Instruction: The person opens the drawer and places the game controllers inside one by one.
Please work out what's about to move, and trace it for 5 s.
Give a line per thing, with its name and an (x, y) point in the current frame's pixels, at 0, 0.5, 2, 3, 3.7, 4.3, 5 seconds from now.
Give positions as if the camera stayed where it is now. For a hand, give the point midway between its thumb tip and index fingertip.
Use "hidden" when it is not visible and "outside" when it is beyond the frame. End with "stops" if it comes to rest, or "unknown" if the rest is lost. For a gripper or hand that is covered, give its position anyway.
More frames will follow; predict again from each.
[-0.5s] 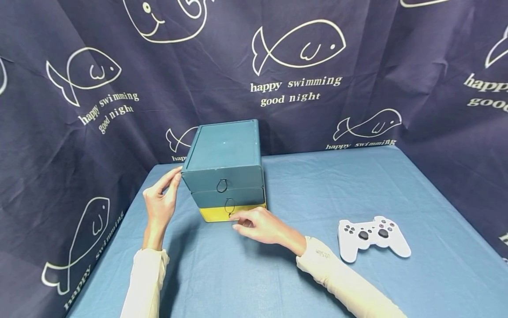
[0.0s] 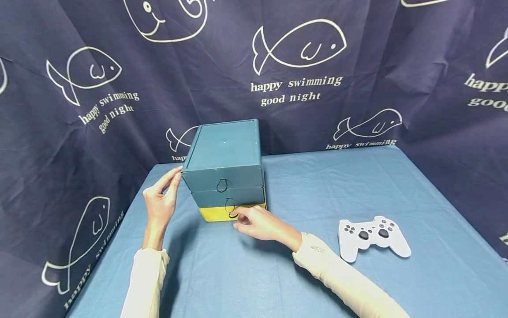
yellow drawer: (227, 214) (227, 213) (228, 220) (230, 227) (231, 232) (231, 236) (230, 240)
right hand: (237, 223) (237, 225) (238, 235) (238, 249) (237, 257) (237, 265) (236, 270)

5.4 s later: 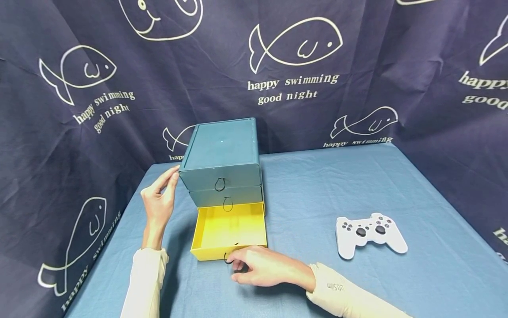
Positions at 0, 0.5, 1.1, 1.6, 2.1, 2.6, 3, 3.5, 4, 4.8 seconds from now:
right hand: (234, 272) (234, 273) (241, 277) (275, 258) (318, 233) (356, 226) (381, 225) (401, 226) (399, 234) (392, 233)

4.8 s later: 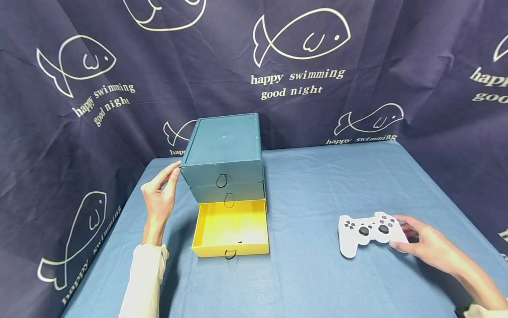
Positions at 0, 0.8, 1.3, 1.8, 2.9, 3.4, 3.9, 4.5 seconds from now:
white game controller: (373, 230) (366, 231) (361, 229) (349, 228) (316, 220) (297, 220) (278, 218) (264, 216)
right hand: (395, 232) (390, 234) (387, 232) (376, 230) (341, 224) (321, 220) (303, 218) (289, 218)

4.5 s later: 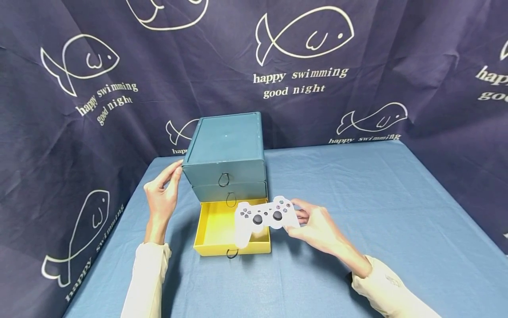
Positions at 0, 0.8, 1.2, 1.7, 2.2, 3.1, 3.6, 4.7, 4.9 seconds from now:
white game controller: (266, 216) (251, 215) (246, 215) (241, 213) (238, 213) (237, 217) stops
right hand: (291, 217) (276, 217) (272, 216) (267, 215) (266, 213) (261, 216) (259, 219) (257, 222) (258, 224)

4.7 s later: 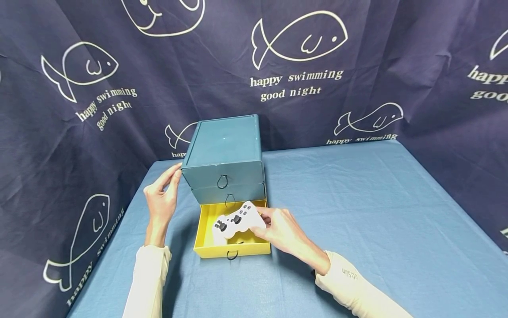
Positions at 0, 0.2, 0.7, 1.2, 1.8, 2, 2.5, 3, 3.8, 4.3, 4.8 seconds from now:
right hand: (256, 223) (257, 225) (258, 229) (259, 223) (248, 228) (242, 239) (237, 261) (236, 265) (236, 267) (237, 261) (237, 254)

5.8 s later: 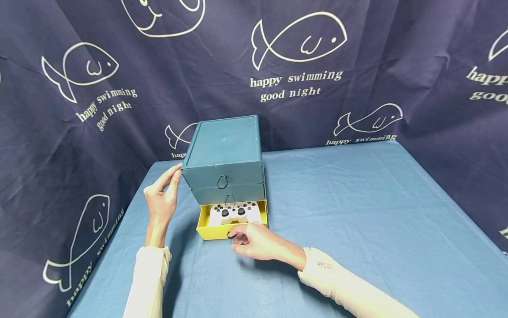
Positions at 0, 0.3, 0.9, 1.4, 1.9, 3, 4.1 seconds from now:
yellow drawer: (228, 229) (227, 227) (227, 222) (227, 219) (227, 215) (227, 213) (226, 211)
right hand: (236, 245) (235, 242) (236, 237) (237, 233) (237, 229) (237, 224) (238, 220)

